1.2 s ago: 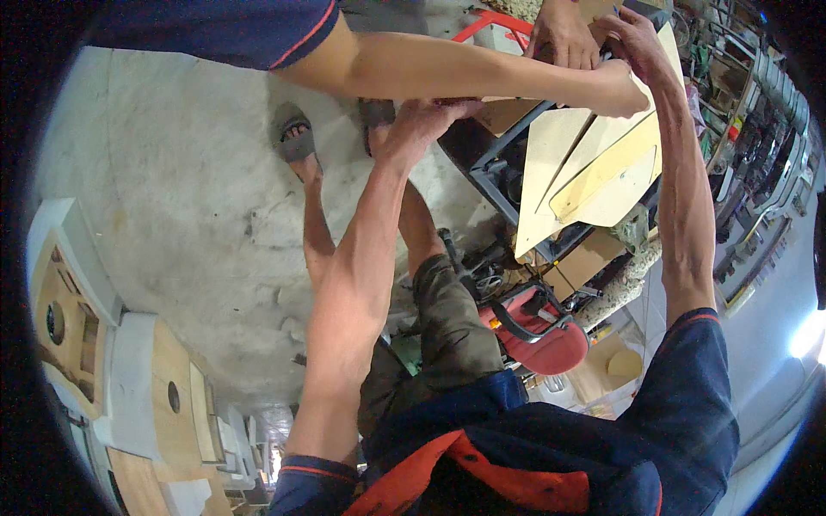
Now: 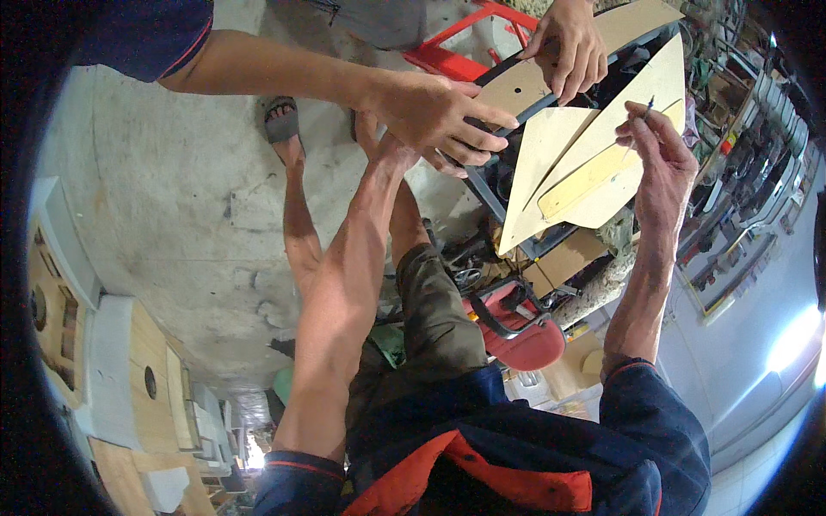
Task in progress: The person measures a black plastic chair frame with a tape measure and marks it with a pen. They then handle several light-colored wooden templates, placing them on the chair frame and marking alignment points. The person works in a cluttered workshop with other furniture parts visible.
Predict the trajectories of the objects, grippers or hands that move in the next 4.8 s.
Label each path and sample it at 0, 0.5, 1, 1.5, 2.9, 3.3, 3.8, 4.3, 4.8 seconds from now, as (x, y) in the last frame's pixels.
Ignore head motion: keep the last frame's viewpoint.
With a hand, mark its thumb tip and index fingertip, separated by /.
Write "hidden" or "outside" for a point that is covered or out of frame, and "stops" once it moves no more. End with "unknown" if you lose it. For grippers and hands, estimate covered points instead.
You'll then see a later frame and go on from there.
long tan template strip with holes and a yellow back: (570, 54) (570, 54) (570, 54) (570, 54) (516, 53) (521, 50) (513, 54) (530, 56) (533, 33)
thin white pen: (638, 128) (576, 257) (389, 290) (380, 240) (378, 245) (379, 247) hidden hidden hidden
left hand: (438, 120)/(468, 123) (362, 176)/(359, 173) (288, 287)/(264, 260) (279, 277)/(259, 250) (459, 81)/(465, 67) (450, 72)/(458, 62) (434, 97)/(442, 84) (436, 103)/(449, 82) (446, 98)/(441, 80)
right hand: (635, 119)/(627, 103) (566, 210)/(555, 180) (376, 298)/(371, 294) (372, 255)/(369, 262) (374, 260)/(375, 270) (376, 264)/(374, 269) (597, 88)/(582, 84) (546, 16)/(568, 28) outside/(581, 10)

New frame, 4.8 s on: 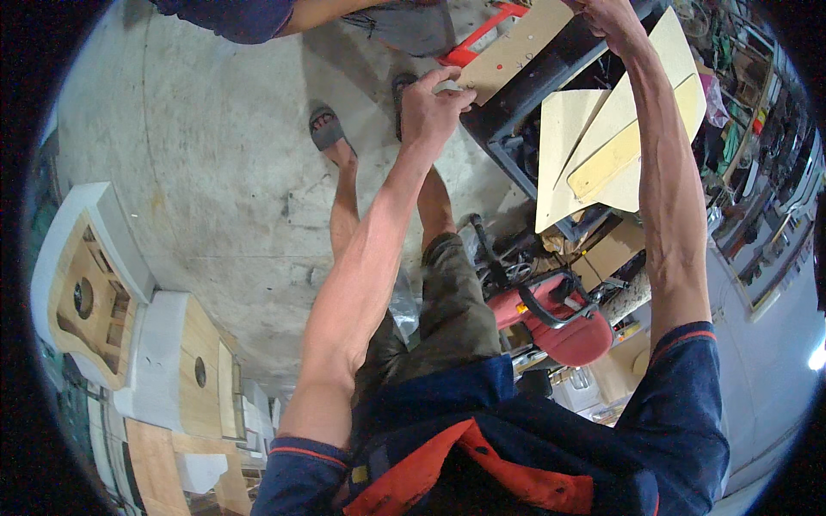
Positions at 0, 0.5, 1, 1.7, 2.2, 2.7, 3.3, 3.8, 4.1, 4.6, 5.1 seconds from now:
long tan template strip with holes and a yellow back: (536, 28) (542, 26) (565, 30) (566, 31) (569, 31) (561, 43) (561, 51) (572, 47) (578, 51) (602, 56) (603, 54)
thin white pen: hidden hidden outside outside outside outside outside outside outside (639, 5) (635, 4)
left hand: (471, 92)/(465, 77) (476, 84)/(469, 69) (465, 143)/(444, 109) (479, 147)/(472, 105) (480, 146)/(475, 103) (467, 159)/(464, 126) (485, 145)/(478, 135) (488, 147)/(485, 139) (491, 148)/(487, 142) (497, 153)/(489, 140) (489, 116)/(499, 110)
right hand: outside/(573, 1) outside/(585, 5) outside/(598, 8) outside/(597, 11) (584, 3)/(596, 18) (579, 8)/(582, 18) (580, 11)/(588, 21) (590, 16)/(596, 25) (595, 16)/(602, 25) (607, 19)/(611, 24) (602, 16)/(606, 22)

